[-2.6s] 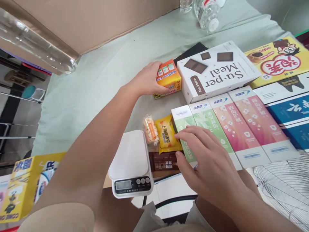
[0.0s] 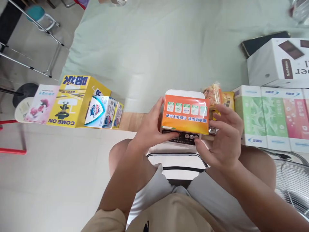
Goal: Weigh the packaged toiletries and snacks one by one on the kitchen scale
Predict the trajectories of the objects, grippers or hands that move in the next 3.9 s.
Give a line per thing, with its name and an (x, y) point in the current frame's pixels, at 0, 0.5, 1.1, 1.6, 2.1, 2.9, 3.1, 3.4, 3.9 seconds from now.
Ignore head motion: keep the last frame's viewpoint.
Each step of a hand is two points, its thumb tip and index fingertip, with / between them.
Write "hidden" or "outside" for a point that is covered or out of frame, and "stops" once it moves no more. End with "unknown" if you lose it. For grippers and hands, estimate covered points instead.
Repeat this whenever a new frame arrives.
orange soap pack: (185, 115) (186, 114) (134, 117) (129, 118) (123, 117) (125, 112) stops
left hand: (180, 136)/(167, 94) (190, 135)/(160, 103) (145, 135)/(122, 121) (129, 143)/(123, 153) (126, 141)/(120, 151) (241, 166)/(228, 168) (306, 118)/(295, 120) (308, 79)/outside unknown

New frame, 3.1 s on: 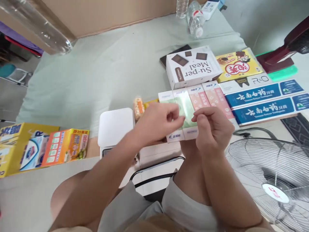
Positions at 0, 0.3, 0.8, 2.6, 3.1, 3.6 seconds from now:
white Super Meal box: (193, 66) (197, 66) hidden (124, 123) (116, 126) (70, 114)
left hand: (180, 118)/(170, 123) (195, 82)/(196, 62) unknown
right hand: (198, 115)/(192, 118) (208, 107)/(206, 104) (205, 81)/(203, 73) unknown

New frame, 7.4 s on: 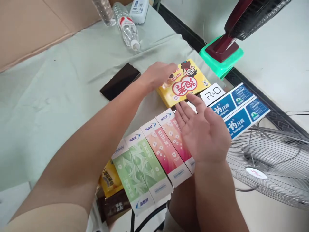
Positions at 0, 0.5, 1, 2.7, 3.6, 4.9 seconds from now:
yellow cream puff box: (183, 82) (124, 158) outside outside outside outside

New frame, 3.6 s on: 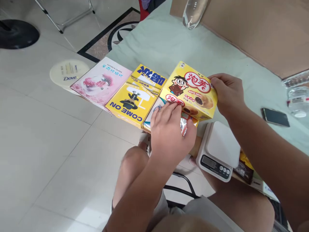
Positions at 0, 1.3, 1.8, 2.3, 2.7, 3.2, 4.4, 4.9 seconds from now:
yellow cream puff box: (190, 90) (190, 82) stops
silver and black R&O toothpaste box: outside outside outside outside outside outside (218, 127) (218, 128)
left hand: (186, 120)/(183, 108) (291, 197)/(304, 200) outside outside (304, 163)/outside outside (242, 173)/(235, 154) (245, 174)/(236, 154)
right hand: (210, 81)/(207, 80) outside outside outside outside outside (221, 144)/(219, 129) (218, 150)/(212, 132)

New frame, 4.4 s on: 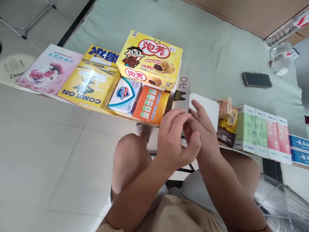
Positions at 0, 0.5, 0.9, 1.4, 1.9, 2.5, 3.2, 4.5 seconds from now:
silver and black R&O toothpaste box: (181, 97) (180, 98) (178, 94) (177, 93) (178, 86) stops
light green toothpaste box: (247, 128) (247, 128) (247, 128) (247, 128) (247, 128) (247, 128) (245, 119) (217, 109)
left hand: (198, 132)/(192, 117) (203, 134)/(197, 119) (207, 140)/(202, 126) (205, 134)/(202, 125) (193, 123)/(188, 116) (231, 137)/(229, 130) (248, 151)/(254, 129) (225, 137)/(218, 114)
right hand: (186, 113)/(190, 101) (186, 120)/(181, 104) (176, 113)/(173, 97) (176, 115)/(173, 96) (175, 109)/(175, 88) (262, 132)/(251, 119) (280, 140)/(260, 130) (223, 137)/(212, 115)

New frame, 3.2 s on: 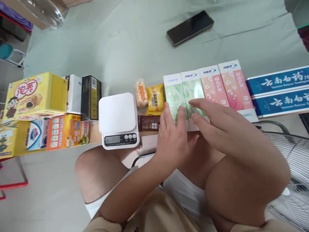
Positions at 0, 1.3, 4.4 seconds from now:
light green toothpaste box: (175, 98) (108, 115) (81, 95)
left hand: (194, 132)/(181, 107) (121, 143)/(103, 123) (124, 134)/(112, 118)
right hand: (194, 115)/(186, 107) (104, 149)/(107, 123) (178, 110)/(178, 98)

